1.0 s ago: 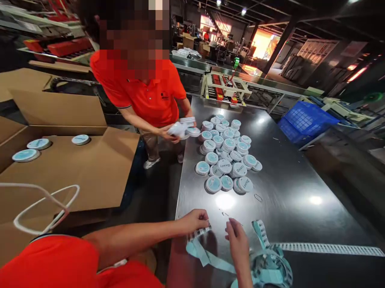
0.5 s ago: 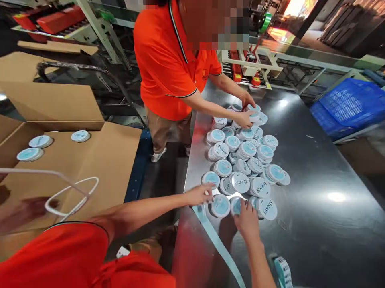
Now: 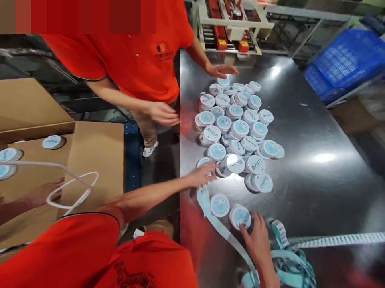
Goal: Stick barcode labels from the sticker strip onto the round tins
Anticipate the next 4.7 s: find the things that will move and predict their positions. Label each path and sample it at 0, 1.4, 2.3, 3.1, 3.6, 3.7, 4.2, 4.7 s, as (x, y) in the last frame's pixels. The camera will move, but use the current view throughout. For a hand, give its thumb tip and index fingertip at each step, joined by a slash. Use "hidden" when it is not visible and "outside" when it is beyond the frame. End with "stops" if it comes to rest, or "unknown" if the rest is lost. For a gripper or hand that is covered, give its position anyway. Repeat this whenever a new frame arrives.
teal barcode sticker strip: (253, 268) outside outside outside outside outside outside outside
round white and teal tin: (240, 216) (248, 249) (251, 247) (251, 252) (249, 268) (249, 272) (254, 275) outside
round white and teal tin: (220, 206) (228, 258) (220, 274) outside outside outside (240, 261) (236, 247)
round white and teal tin: (205, 166) (216, 203) (216, 203) (220, 209) (227, 233) (225, 228) stops
left hand: (215, 177)/(215, 175) (211, 260)/(215, 266) (213, 269)/(215, 271) (215, 223)/(216, 224) (221, 248)/(222, 248) (218, 265)/(221, 265) (225, 267)/(230, 265) outside
right hand: (243, 225)/(250, 214) (246, 250)/(261, 238) (246, 243)/(252, 222) (249, 260)/(257, 241) outside/(243, 260) outside/(243, 268) outside/(254, 279) unknown

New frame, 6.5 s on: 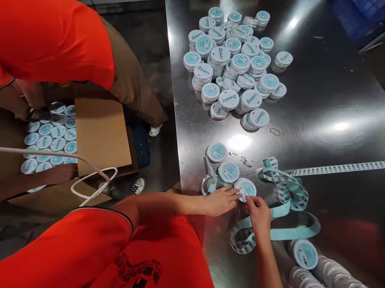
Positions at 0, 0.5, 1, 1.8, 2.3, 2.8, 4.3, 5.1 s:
teal barcode sticker strip: (278, 211) (277, 211) (277, 211) (270, 216) (263, 214) (269, 209) (271, 211) (271, 219)
round white and teal tin: (245, 190) (245, 190) (245, 190) (238, 193) stops
round white and teal tin: (217, 152) (217, 152) (217, 152) (217, 152) (217, 152) (217, 152) (214, 153) (243, 196)
small white barcode label: hidden hidden hidden (228, 200) (219, 192) (228, 177) hidden (224, 177)
left hand: (232, 206)/(232, 205) (233, 206)/(232, 205) (232, 206)/(233, 207) (227, 200)/(224, 199) (217, 194)/(216, 193) (220, 192)/(220, 193) (212, 200)/(210, 199) (227, 216)/(223, 207)
right hand: (246, 196)/(247, 200) (245, 195)/(247, 201) (245, 194)/(246, 201) (223, 201)/(223, 203) (218, 193)/(218, 197) (232, 176)/(235, 182) (212, 157)/(224, 141) (227, 210)/(225, 214)

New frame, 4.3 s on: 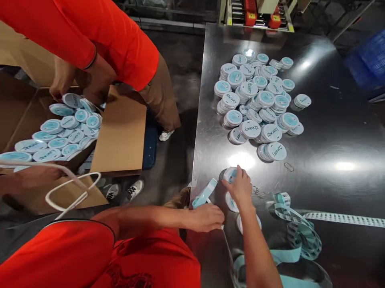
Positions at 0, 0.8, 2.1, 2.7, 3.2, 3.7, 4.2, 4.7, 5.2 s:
teal barcode sticker strip: (286, 254) (288, 266) (295, 254) (296, 254) (297, 254) (259, 258) (269, 260) (293, 256) (293, 256)
round white and teal tin: (230, 176) (258, 231) (256, 225) (256, 224) (256, 224) (253, 222) (257, 223) stops
small white barcode label: hidden (240, 239) (255, 232) (254, 232) (258, 231) (253, 229) stops
left hand: (221, 226)/(220, 225) (240, 250)/(234, 238) (243, 246)/(242, 244) (245, 245)/(242, 244) (240, 240)/(238, 240) (246, 240)/(246, 240) (245, 239)/(242, 239) (245, 241)/(241, 241) (246, 243)/(243, 244)
right hand: (227, 180)/(240, 166) (241, 244)/(236, 247) (259, 232)/(262, 241) (258, 230)/(262, 240) (267, 237)/(271, 241) (269, 228)/(268, 236) (285, 242)/(277, 247) (262, 229)/(262, 238) (261, 230)/(262, 239)

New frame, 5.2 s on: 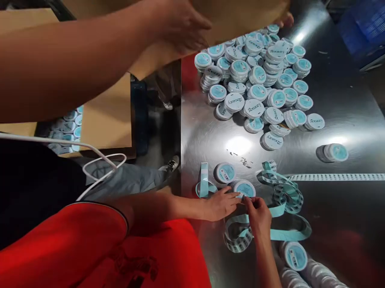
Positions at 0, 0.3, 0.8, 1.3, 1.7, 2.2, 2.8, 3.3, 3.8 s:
teal barcode sticker strip: (276, 211) (275, 211) (274, 211) (274, 211) (274, 211) (274, 211) (279, 211) (270, 213) (247, 221)
round white and teal tin: (225, 173) (225, 173) (225, 173) (225, 173) (225, 173) (225, 173) (225, 173) (221, 169) (237, 190)
round white and teal tin: (244, 191) (245, 191) (245, 191) (244, 191) (244, 190) (245, 191) (245, 192) (244, 189) (255, 193)
left hand: (234, 207)/(232, 209) (233, 209)/(232, 210) (233, 209)/(232, 210) (234, 208)/(233, 209) (233, 209)/(232, 210) (233, 210)/(233, 210) (231, 209)/(232, 213) (225, 208)/(224, 207) (230, 207)/(229, 206)
right hand: (247, 195)/(249, 203) (246, 194)/(250, 202) (245, 196)/(249, 203) (245, 195)/(249, 203) (244, 194)/(249, 203) (244, 195)/(249, 202) (252, 197)/(257, 198) (218, 170)/(225, 158) (248, 193)/(264, 182)

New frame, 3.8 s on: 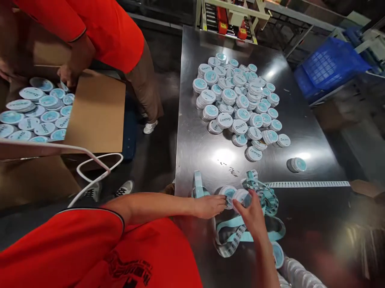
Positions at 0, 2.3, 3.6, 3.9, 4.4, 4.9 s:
teal barcode sticker strip: (236, 224) (262, 188) (261, 217) (258, 220) (257, 223) (253, 223)
round white and teal tin: (254, 154) (254, 154) (210, 189) (211, 187) (205, 183) (209, 180)
round white and teal tin: hidden hidden hidden (231, 189) (228, 187) (219, 198)
left hand: (220, 212)/(219, 212) (257, 203)/(248, 200) (204, 194)/(203, 195) (202, 188)/(202, 194) (197, 196)/(194, 197) (205, 199)/(205, 199)
right hand: (236, 197)/(249, 188) (269, 187)/(266, 181) unknown

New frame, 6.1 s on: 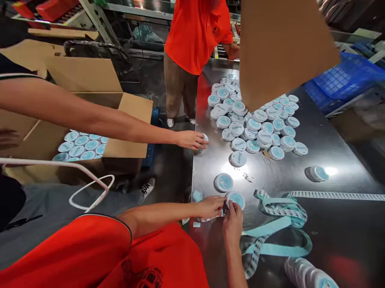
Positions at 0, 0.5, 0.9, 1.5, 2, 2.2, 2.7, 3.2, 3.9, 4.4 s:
teal barcode sticker strip: (269, 228) (268, 227) (265, 228) (265, 220) (264, 221) (264, 220) (263, 220) (263, 219) (260, 216) (265, 222)
small white barcode label: hidden (223, 205) (219, 211) (233, 197) (224, 186) (225, 187) (224, 187) (225, 188) (218, 183) (218, 183)
left hand: (221, 214)/(221, 214) (221, 204)/(215, 207) (220, 214)/(217, 210) (219, 205)/(212, 206) (216, 201)/(217, 203) (216, 201)/(217, 203) (217, 200)/(216, 202) (218, 199)/(218, 202) (220, 191)/(213, 196) (223, 213)/(219, 212)
right hand: (228, 211)/(227, 201) (222, 208)/(219, 210) (217, 213)/(217, 221) (231, 195)/(231, 200) (226, 185)/(228, 190) (227, 185)/(228, 190) (226, 185)/(228, 190) (227, 185)/(228, 190) (219, 192)/(219, 194) (223, 212)/(224, 213)

